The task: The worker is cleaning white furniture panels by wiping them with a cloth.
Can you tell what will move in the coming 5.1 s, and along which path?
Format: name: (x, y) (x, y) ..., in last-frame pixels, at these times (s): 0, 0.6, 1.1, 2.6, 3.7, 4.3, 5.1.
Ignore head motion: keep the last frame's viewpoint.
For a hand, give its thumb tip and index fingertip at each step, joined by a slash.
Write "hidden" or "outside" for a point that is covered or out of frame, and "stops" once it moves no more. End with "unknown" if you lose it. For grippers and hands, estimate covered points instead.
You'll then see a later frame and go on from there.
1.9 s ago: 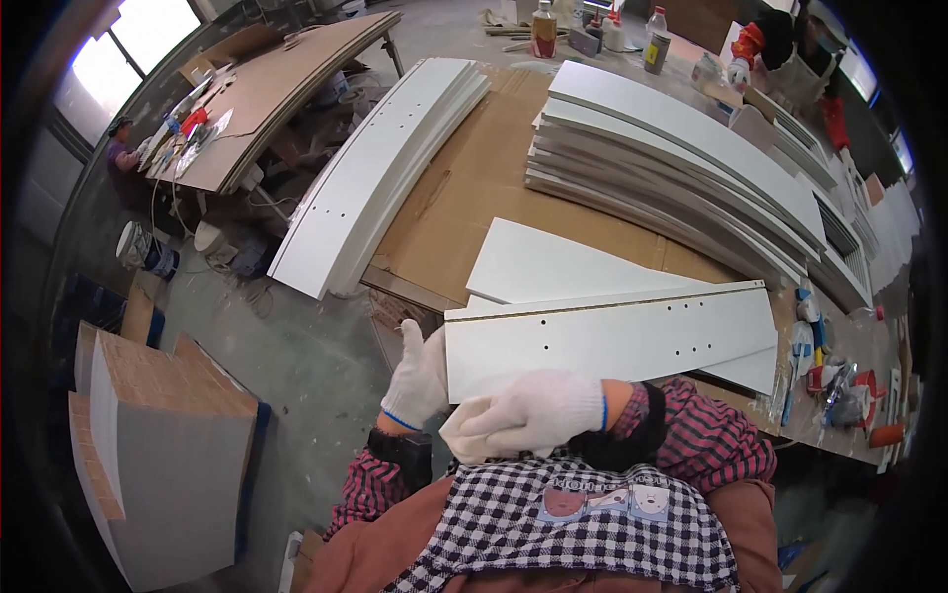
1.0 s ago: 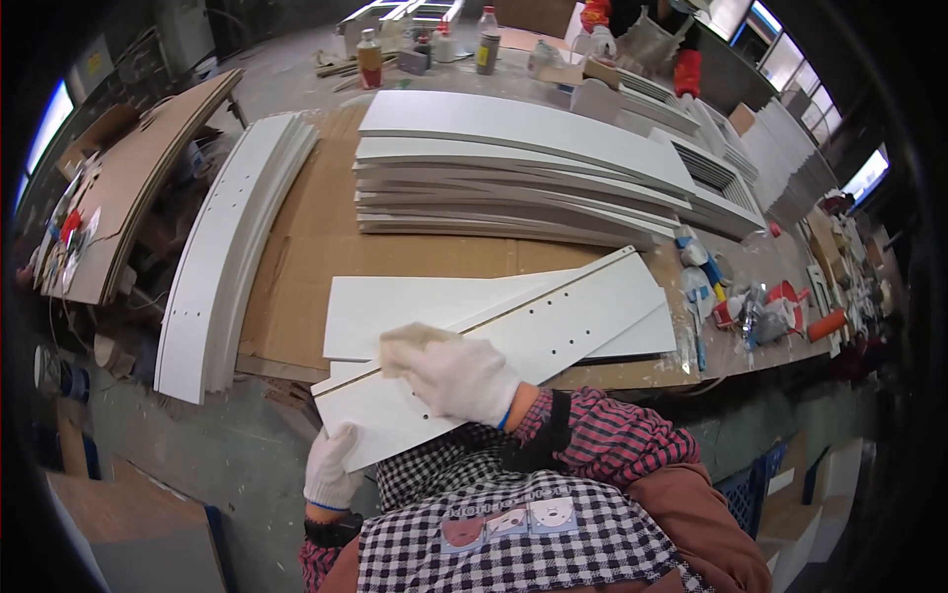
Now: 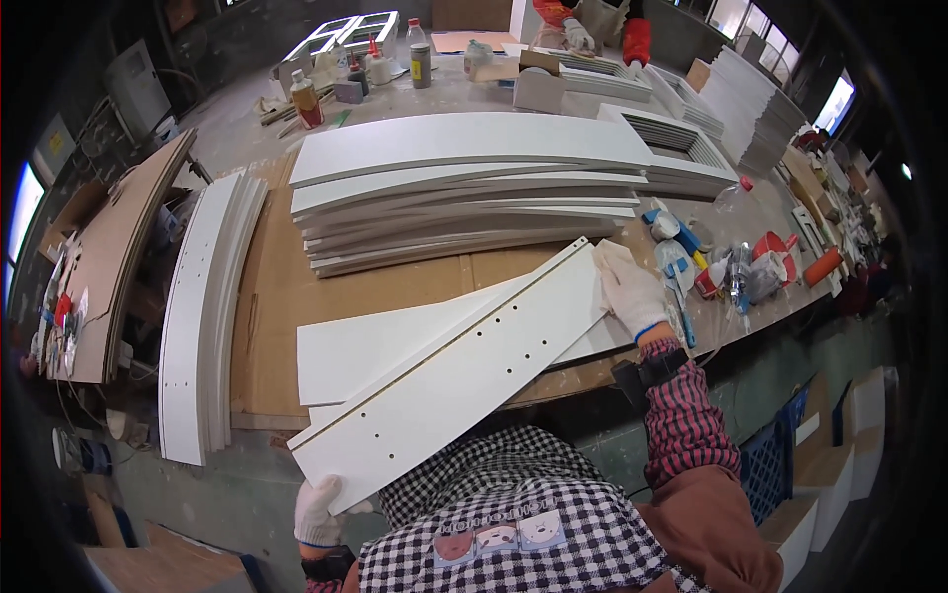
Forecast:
beige wiping cloth: (612, 264) (565, 259) (603, 270) (325, 335) (621, 274) (578, 294) (492, 367)
white grooved panel with holes: (462, 371) (452, 370) (452, 374) (181, 321) stops
white grooved panel with holes: (415, 335) (415, 335) (415, 335) (415, 335) (466, 334) stops
left hand: (329, 476)/(342, 461) (328, 478)/(341, 460) (320, 476)/(338, 464) (288, 463)/(299, 456) (325, 401)/(292, 388) (321, 401)/(291, 388) (313, 401)/(288, 388)
right hand: (595, 282)/(585, 262) (565, 279)/(555, 261) (617, 265)/(618, 250) (327, 364)/(310, 351) (622, 284)/(621, 266) (587, 314)/(574, 296) (514, 382)/(505, 368)

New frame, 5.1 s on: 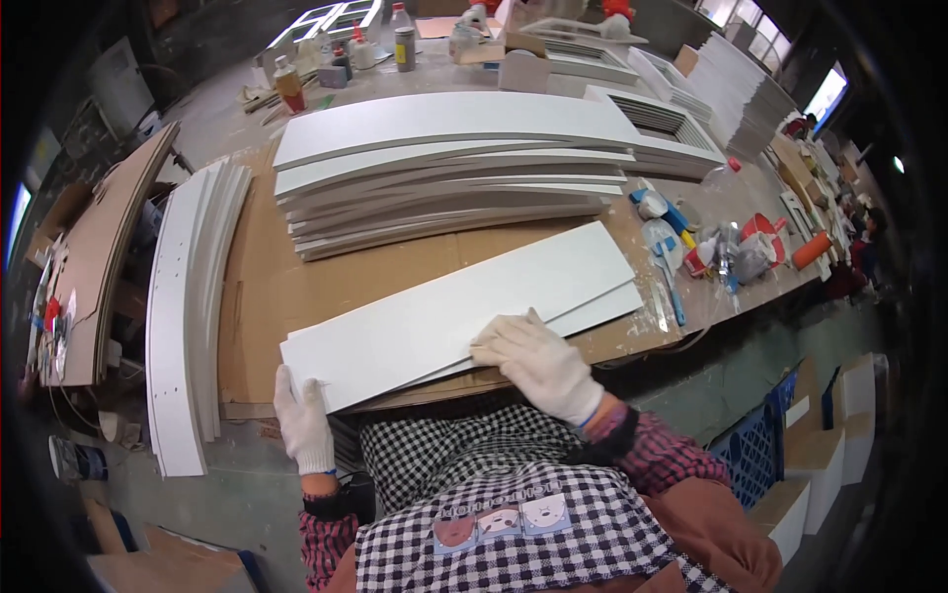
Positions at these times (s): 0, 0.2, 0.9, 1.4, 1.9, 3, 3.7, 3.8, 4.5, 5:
beige wiping cloth: (489, 344) (552, 254) (406, 289) (594, 272) (630, 287) (537, 297) stops
white grooved panel with holes: (465, 313) (434, 323) (447, 316) (471, 339) (479, 336) (491, 329) stops
small metal scraper blade: hidden hidden hidden hidden hidden hidden (669, 269) (658, 299) (636, 293) (643, 293)
left hand: (307, 381)/(281, 369) (318, 392)/(290, 371) (340, 407)/(290, 374) (337, 438)/(311, 411) (321, 452)/(301, 429) (302, 444)/(288, 420) stops
right hand: (513, 358)/(503, 344) (549, 286)/(546, 273) (404, 318)/(393, 300) (590, 273)/(589, 267) (637, 273)/(636, 266) (662, 267)/(667, 259) (674, 271)/(676, 261) (669, 291)/(671, 277) (652, 316)/(644, 294) (654, 313)/(649, 292)

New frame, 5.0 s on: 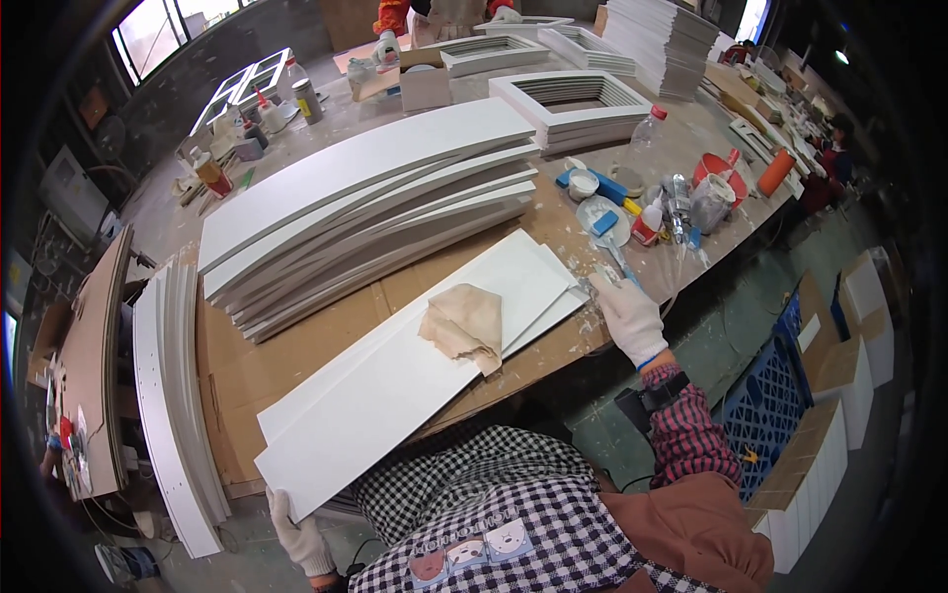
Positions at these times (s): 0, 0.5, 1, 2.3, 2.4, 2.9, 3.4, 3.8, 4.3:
beige wiping cloth: (464, 325) (464, 325) (464, 325) (386, 532) (412, 493) (374, 447) (350, 477) (371, 474) (448, 331)
white grooved panel with holes: (422, 372) (422, 372) (421, 375) (387, 392) (389, 392) (387, 394) (373, 405) (379, 396) (403, 412)
small metal scraper blade: (585, 282) (574, 269) (599, 230) hidden hidden hidden hidden hidden hidden
left hand: (302, 510)/(278, 491) (301, 511)/(278, 491) (302, 510)/(281, 491) (320, 490)/(279, 476) (324, 490)/(298, 474) (326, 488)/(302, 478) (325, 492)/(301, 480) (318, 494)/(272, 480) (331, 528)/(311, 524)
right hand: (603, 299)/(592, 279) (582, 273)/(589, 265) (601, 235)/(616, 225) (370, 527)/(366, 529) (390, 486)/(384, 486) (361, 454)/(370, 435) (344, 488)/(358, 471) (354, 480)/(347, 478) (446, 337)/(440, 328)

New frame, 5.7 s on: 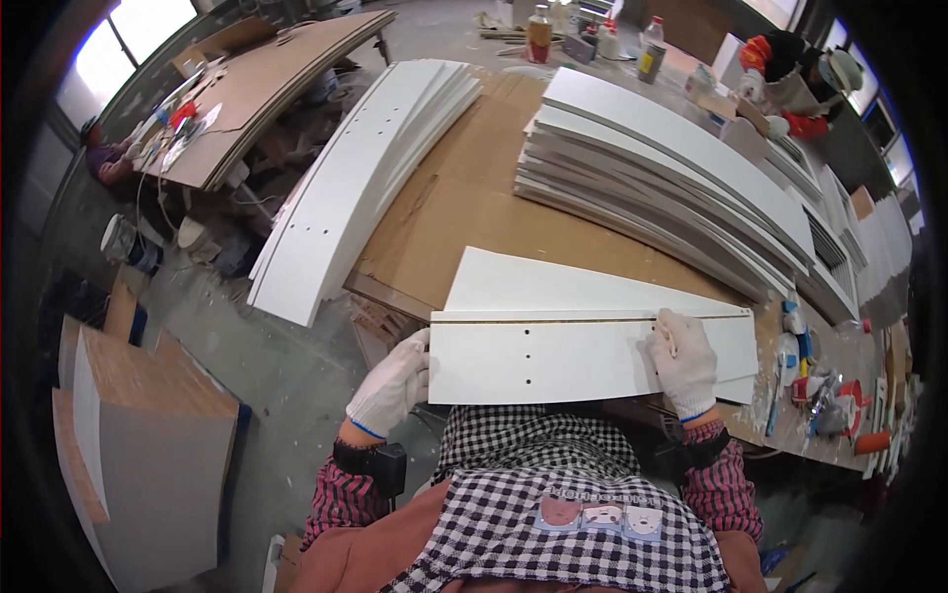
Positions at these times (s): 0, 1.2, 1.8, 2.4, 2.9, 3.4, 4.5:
beige wiping cloth: (662, 335) (505, 312) (629, 302) (608, 356) (724, 356) (703, 328) (612, 438)
left hand: (419, 344)/(445, 332) (371, 352)/(440, 341) (432, 364)/(448, 352) (430, 365)/(445, 358) (431, 363)/(442, 355) (434, 359)/(449, 354) (426, 346)/(444, 336)
right hand: (662, 332)/(663, 313) (496, 325)/(488, 309) (626, 304)/(631, 306) (614, 359)/(617, 353) (725, 350)/(727, 348) (703, 322)/(704, 325) (611, 434)/(601, 423)

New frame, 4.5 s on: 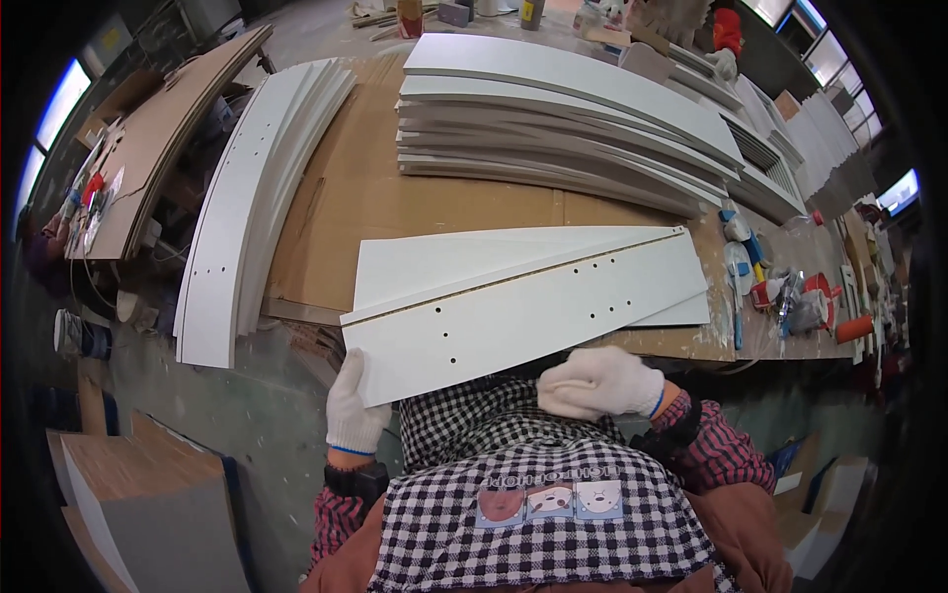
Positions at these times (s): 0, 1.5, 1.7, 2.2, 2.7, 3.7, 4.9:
beige wiping cloth: (564, 394) (437, 360) (448, 352) (706, 269) (679, 261) (638, 265) (384, 287)
white grooved panel with holes: (533, 308) (536, 306) (535, 306) (532, 302) (408, 218) (240, 204) (234, 198)
white furniture panel: (496, 256) (496, 256) (496, 256) (496, 256) (496, 256) (496, 256) (517, 272)
left hand: (350, 351)/(366, 335) (351, 356)/(375, 337) (368, 367)/(386, 349) (361, 365)/(374, 346) (212, 425)/(228, 406) (194, 351)/(196, 333) (366, 321)/(369, 315)
right hand: (561, 391)/(549, 381) (432, 365)/(426, 358) (455, 391)/(447, 368) (704, 266)/(714, 254) (675, 262)/(687, 242) (635, 264)/(641, 253) (381, 291)/(387, 282)

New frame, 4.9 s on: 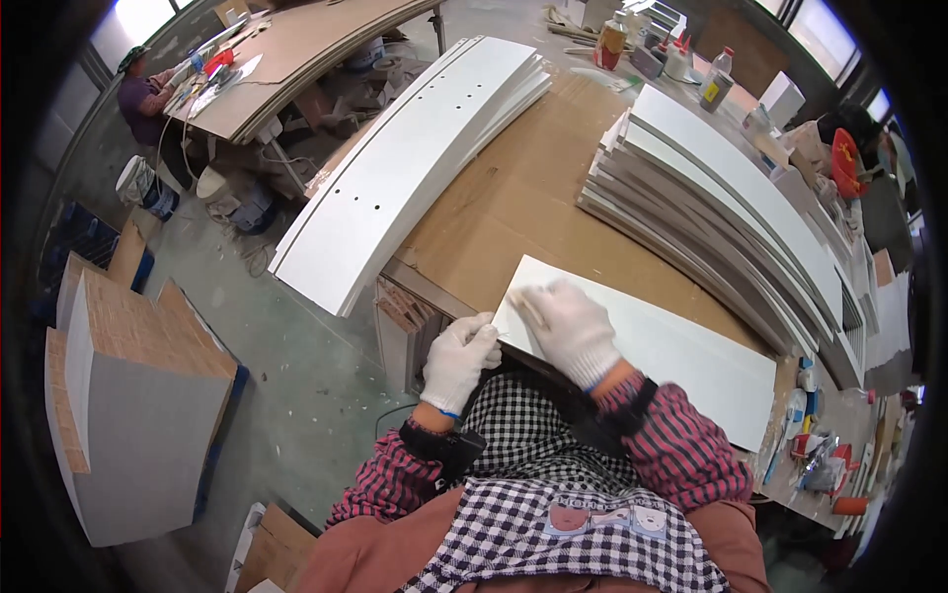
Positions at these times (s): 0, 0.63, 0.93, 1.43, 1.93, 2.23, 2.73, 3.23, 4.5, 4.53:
beige wiping cloth: (526, 305) (550, 293) (487, 362) (566, 366) (759, 401) (751, 414) (757, 420) (731, 389) (677, 390) (653, 394)
white furniture panel: (652, 351) (654, 355) (646, 355) (685, 388) stops
left hand: (490, 327)/(490, 320) (487, 324)/(492, 317) (465, 309)/(489, 315) (471, 341)/(475, 340) (472, 339)/(476, 337) (474, 336)/(476, 337) (471, 321)/(474, 331) (476, 324)/(479, 328) stops
right hand: (523, 309)/(529, 301) (543, 307)/(543, 303) (491, 377)/(496, 376) (562, 383)/(562, 375) (749, 398)/(751, 393) (739, 411)/(745, 405) (759, 407)/(752, 412) (732, 389)/(727, 388) (686, 397)/(683, 388) (663, 404)/(659, 397)

